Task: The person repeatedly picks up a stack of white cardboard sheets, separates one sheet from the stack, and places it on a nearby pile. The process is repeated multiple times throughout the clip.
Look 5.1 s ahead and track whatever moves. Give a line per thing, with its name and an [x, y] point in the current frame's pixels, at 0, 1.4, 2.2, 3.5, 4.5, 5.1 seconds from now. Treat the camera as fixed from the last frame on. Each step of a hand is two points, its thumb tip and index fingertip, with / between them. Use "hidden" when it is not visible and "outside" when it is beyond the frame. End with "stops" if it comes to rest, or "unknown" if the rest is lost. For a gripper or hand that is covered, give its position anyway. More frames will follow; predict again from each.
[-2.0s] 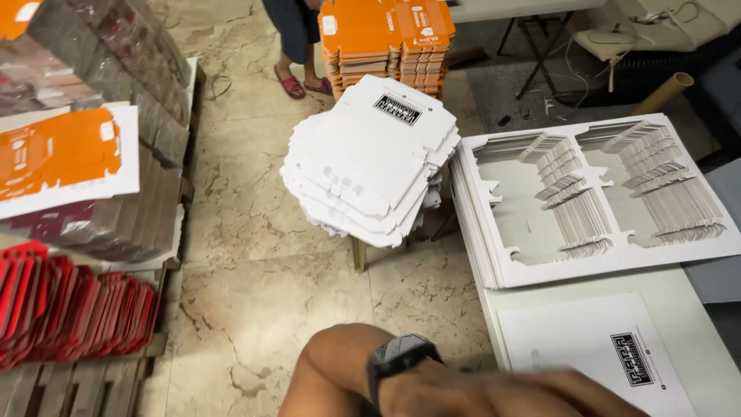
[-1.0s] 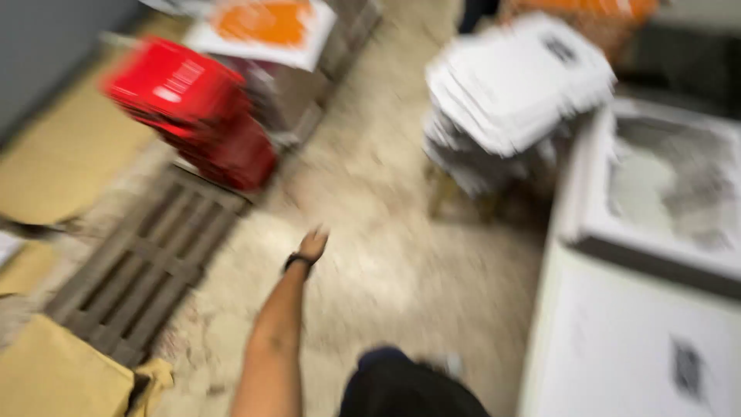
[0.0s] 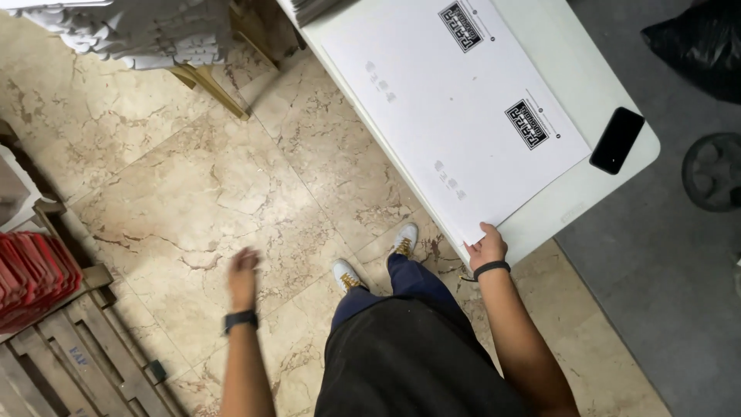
bunch of white printed cardboard sheets: [454, 110] [472, 83] [510, 66] [490, 66] [444, 119] [442, 119]
left hand: [254, 256]/[248, 248] [361, 40]/[364, 40] outside outside [414, 159]/[392, 164] [412, 164]/[389, 169]
right hand: [481, 225]/[483, 230] [532, 147]/[537, 166] [558, 239]/[550, 253] [525, 222]/[551, 217] [493, 221]/[520, 220] [412, 182]/[444, 140]

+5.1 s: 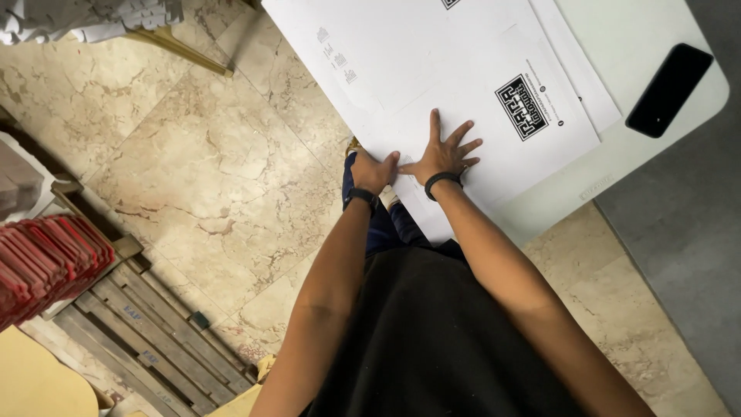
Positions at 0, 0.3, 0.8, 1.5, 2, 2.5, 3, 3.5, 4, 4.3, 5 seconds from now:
bunch of white printed cardboard sheets: [434, 83] [430, 84] [427, 84] [429, 85] [433, 84] [431, 79] [448, 77] [465, 78] [470, 75] [458, 75] [445, 84]
left hand: [396, 150]/[374, 153] [402, 161]/[383, 168] [395, 150]/[373, 157] [390, 156]/[372, 161] [393, 162]/[374, 169] [424, 145]/[424, 127] [547, 172]/[577, 101] [580, 146]/[558, 85] [552, 154]/[546, 89] [557, 164]/[559, 90] [529, 191]/[542, 117]
right hand: [399, 170]/[436, 114] [402, 174]/[433, 114] [393, 167]/[431, 114] [398, 166]/[435, 118] [434, 162]/[461, 132] [539, 166]/[541, 176] [548, 174]/[551, 174] [581, 141]/[582, 155] [575, 149]/[577, 159] [523, 191]/[527, 191] [512, 193]/[510, 199]

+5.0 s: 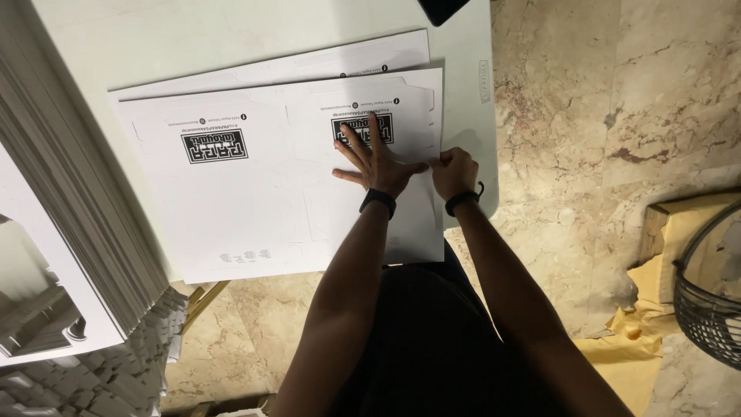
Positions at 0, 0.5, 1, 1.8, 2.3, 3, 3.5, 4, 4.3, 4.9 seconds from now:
bunch of white printed cardboard sheets: [299, 185] [298, 188] [297, 185] [296, 181] [297, 178] [298, 173] [287, 181] [277, 181] [271, 179] [268, 174]
left hand: [432, 164]/[371, 114] [426, 167]/[369, 115] [432, 189]/[390, 133] [423, 183]/[388, 131] [404, 171]/[385, 125] [417, 157]/[391, 101] [382, 88]/[384, 37] [360, 81]/[360, 67] [314, 92]/[304, 66] [284, 103]/[270, 83]
right hand: [434, 158]/[440, 159] [433, 167]/[436, 168] [427, 178]/[435, 178] [436, 152]/[430, 166] [415, 146]/[422, 152] [434, 166]/[426, 185] [403, 179]/[403, 166] [395, 190]/[397, 180] [396, 190]/[403, 182] [419, 160]/[444, 154]

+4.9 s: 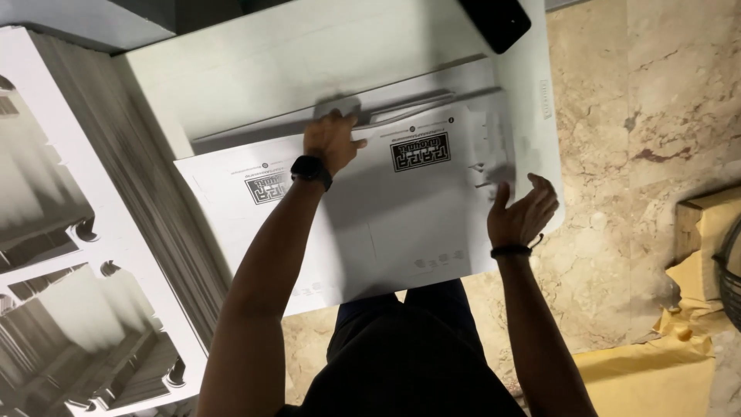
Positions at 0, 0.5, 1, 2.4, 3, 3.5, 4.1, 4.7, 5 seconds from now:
bunch of white printed cardboard sheets: [353, 211] [350, 205] [345, 199] [356, 208] [348, 200] [365, 200] [374, 213] [361, 210] [361, 223]
left hand: [366, 143]/[353, 126] [363, 141]/[349, 135] [374, 137]/[342, 133] [349, 175]/[339, 172] [360, 294]/[357, 298] [377, 279]/[369, 280] [385, 293]/[376, 292] [389, 294]/[385, 300] [379, 293]/[350, 298]
right hand: [506, 185]/[531, 177] [350, 146]/[364, 168] [360, 144]/[367, 163] [358, 160]/[370, 176] [361, 163]/[371, 178] [466, 212]/[469, 209] [396, 130]/[386, 112] [347, 126]/[341, 116] [371, 181]/[358, 176]

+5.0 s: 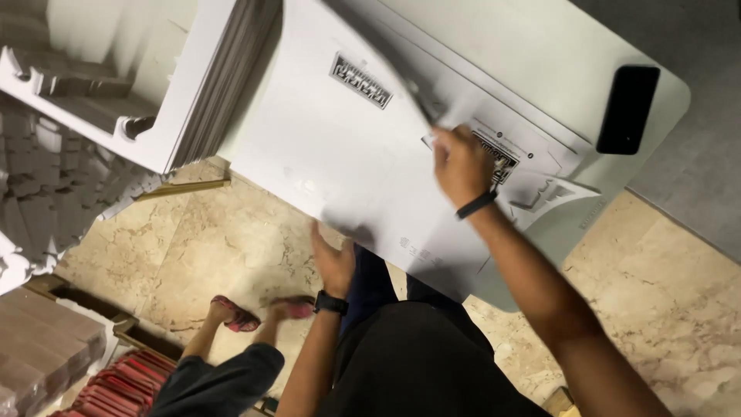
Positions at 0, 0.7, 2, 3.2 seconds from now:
bunch of white printed cardboard sheets: [399, 168] [402, 168] [382, 163] [406, 157]
left hand: [350, 238]/[321, 221] [388, 178]/[390, 164] [418, 221]/[427, 199] [391, 179]/[407, 172]
right hand: [441, 145]/[437, 130] [453, 110]/[444, 104] [403, 103]/[420, 73] [460, 122]/[485, 100]

